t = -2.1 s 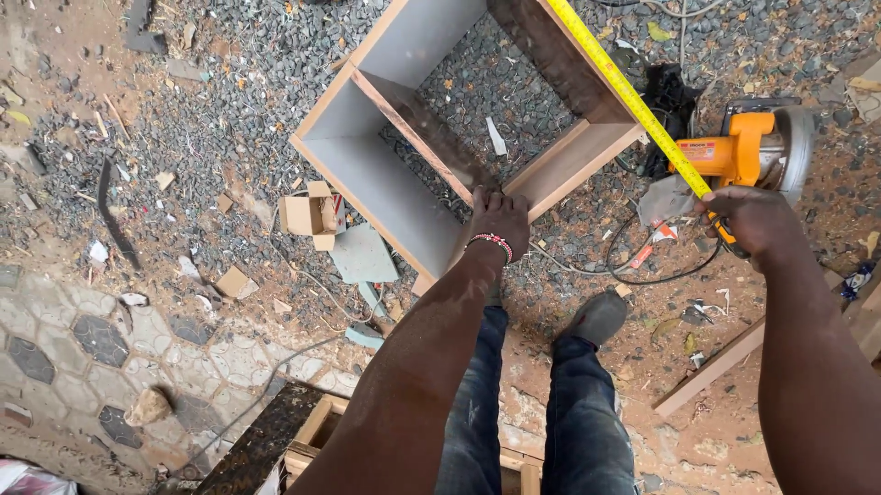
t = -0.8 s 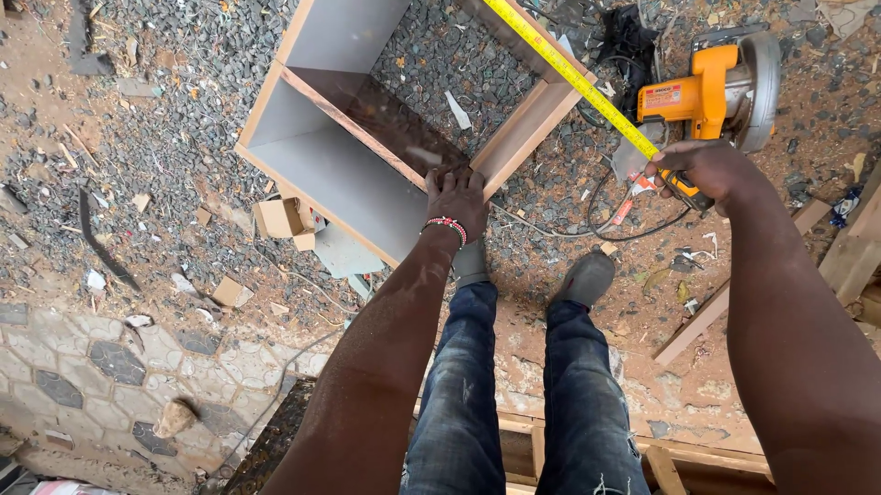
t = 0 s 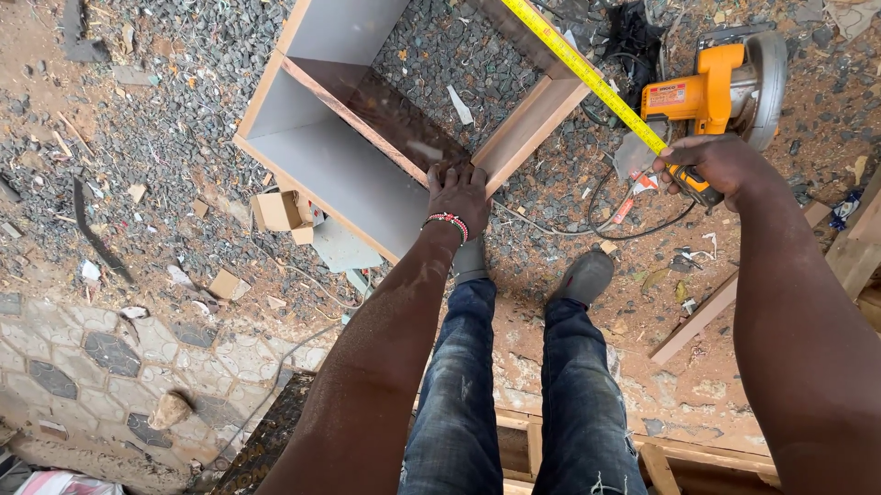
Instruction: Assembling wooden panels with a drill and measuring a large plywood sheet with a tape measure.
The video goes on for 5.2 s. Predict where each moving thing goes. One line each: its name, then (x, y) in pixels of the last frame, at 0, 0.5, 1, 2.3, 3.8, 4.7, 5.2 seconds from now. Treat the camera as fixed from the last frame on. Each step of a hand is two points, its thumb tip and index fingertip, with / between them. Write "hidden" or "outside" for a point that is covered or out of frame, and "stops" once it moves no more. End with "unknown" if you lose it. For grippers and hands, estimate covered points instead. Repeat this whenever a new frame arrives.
yellow tape measure: (694, 182) (695, 181) (641, 215) (503, 333) (497, 333) (484, 338) (435, 345)
left hand: (489, 200)/(481, 182) (489, 200)/(483, 180) (488, 198)/(494, 176) (426, 269)/(380, 230) (423, 266)/(377, 232) (449, 289)/(446, 272) (441, 321)/(455, 314)
right hand: (659, 158)/(656, 165) (660, 157)/(657, 164) (613, 185)/(606, 193) (492, 313)/(487, 321) (485, 313)/(481, 324) (473, 318)/(467, 320) (445, 313)/(443, 318)

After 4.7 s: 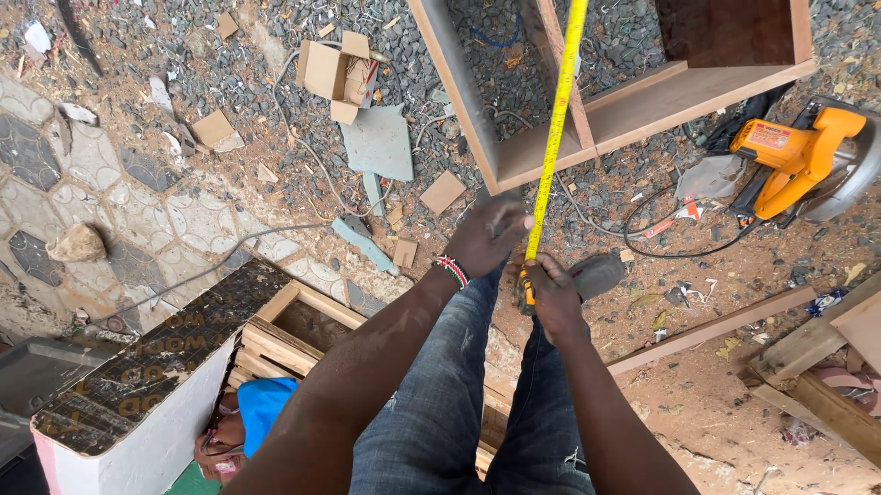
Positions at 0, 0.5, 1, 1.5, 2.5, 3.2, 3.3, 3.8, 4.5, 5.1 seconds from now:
yellow tape measure: (529, 287) (479, 276) (438, 236) (412, 224) (426, 213) (409, 184) (395, 148) (340, 58) (333, 17) (340, 34)
left hand: (532, 223)/(529, 206) (498, 253)/(506, 253) (459, 220)/(464, 230) (430, 215)/(435, 219) (439, 211)/(443, 213) (429, 158)/(433, 175) (419, 117)/(422, 136) (374, 19)/(372, 42) outside/(334, 11) (350, 0)/(341, 27)
right hand: (528, 263)/(515, 264) (509, 247)/(498, 252) (617, 131)/(599, 136) (593, 141)/(578, 154) (583, 223)/(574, 229) (583, 249)/(573, 254) (582, 254)/(571, 258) (563, 253)/(556, 267) stops

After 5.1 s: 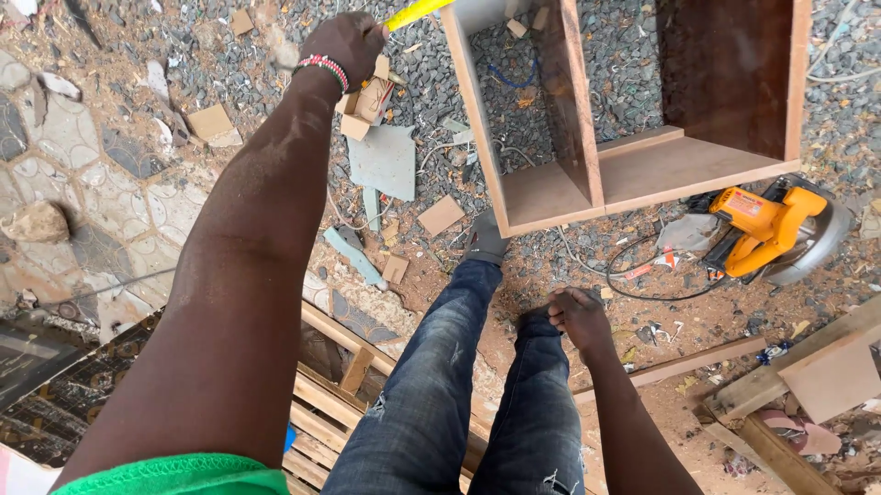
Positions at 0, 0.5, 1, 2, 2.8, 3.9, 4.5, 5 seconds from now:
yellow tape measure: (368, 62) (473, 326) (449, 258) (445, 248) (475, 297) outside outside outside
left hand: (382, 32)/(369, 55) (510, 324)/(488, 319) (471, 241)/(462, 259) (460, 236)/(453, 251) (480, 305)/(508, 299) outside outside outside
right hand: (557, 293)/(546, 303) (633, 411)/(605, 405) (587, 442)/(572, 435) (599, 440)/(584, 439) outside outside outside outside

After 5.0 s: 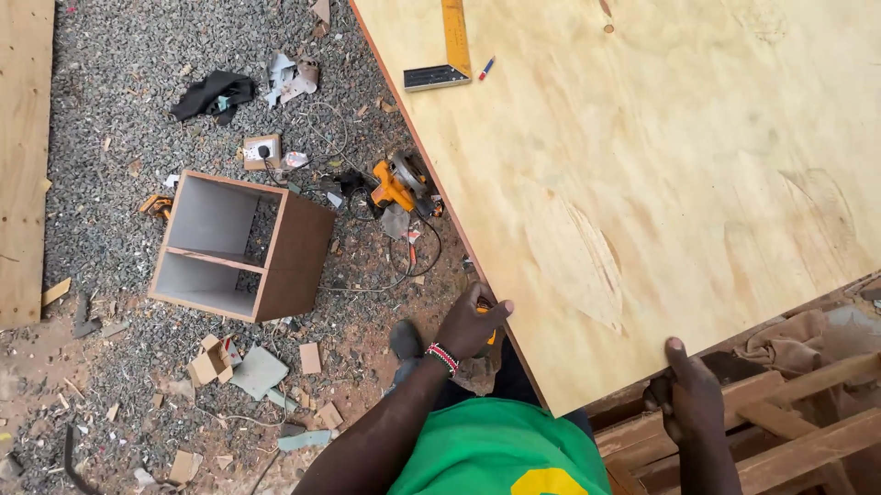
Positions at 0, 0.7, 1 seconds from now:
yellow tape measure: (486, 325) (306, 293) (262, 275)
large plywood sheet: (647, 172) (524, 134) (543, 128)
left hand: (508, 301)/(489, 307) (319, 276)/(327, 265) (273, 246)/(281, 240)
right hand: (669, 336)/(673, 381) (436, 349)/(406, 369) (349, 365)/(344, 372)

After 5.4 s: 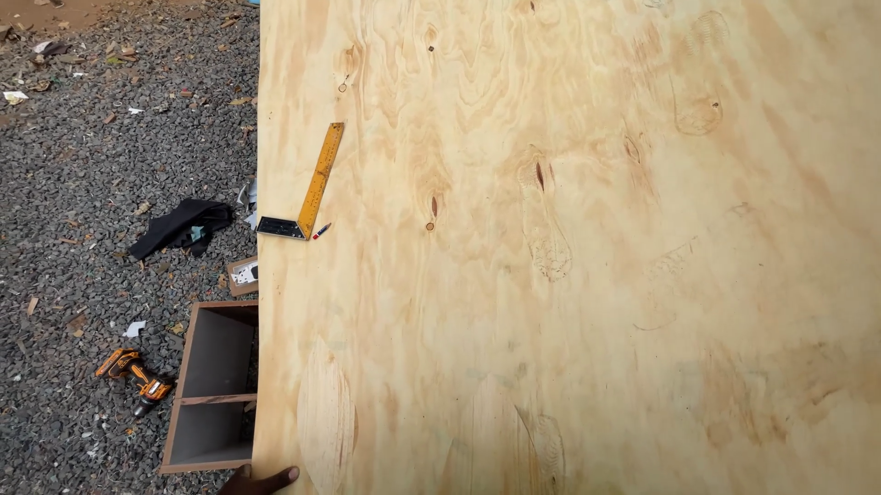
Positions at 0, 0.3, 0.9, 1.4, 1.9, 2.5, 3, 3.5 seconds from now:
yellow tape measure: hidden hidden hidden (280, 277) (330, 310) (404, 357) (353, 331) (303, 267)
large plywood sheet: (571, 247) (572, 230) (560, 232) (568, 206) (547, 181) (477, 196) stops
short red and blue pencil: (321, 231) (321, 231) (321, 231) (321, 231) (321, 231) (395, 71) (337, 95) (324, 240)
left hand: (296, 459)/(263, 471) (300, 435)/(271, 444) (297, 328)/(267, 340) (318, 242)/(274, 245) (309, 241)/(281, 236) (365, 307)/(397, 323) (350, 312)/(354, 319) (297, 247)/(293, 254)

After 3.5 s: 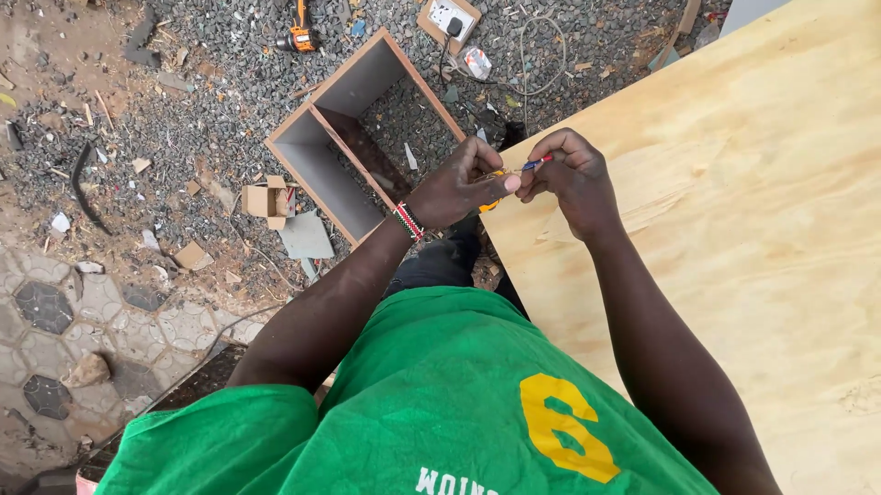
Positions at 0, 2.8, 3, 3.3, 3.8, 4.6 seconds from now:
yellow tape measure: (490, 197) (434, 211) (430, 214) (426, 222) stops
short red and blue pencil: (535, 164) hidden hidden hidden (814, 11) (789, 22)
left hand: (507, 180)/(497, 164) (456, 187)/(464, 198) (456, 187)/(456, 206) (456, 192)/(451, 213) stops

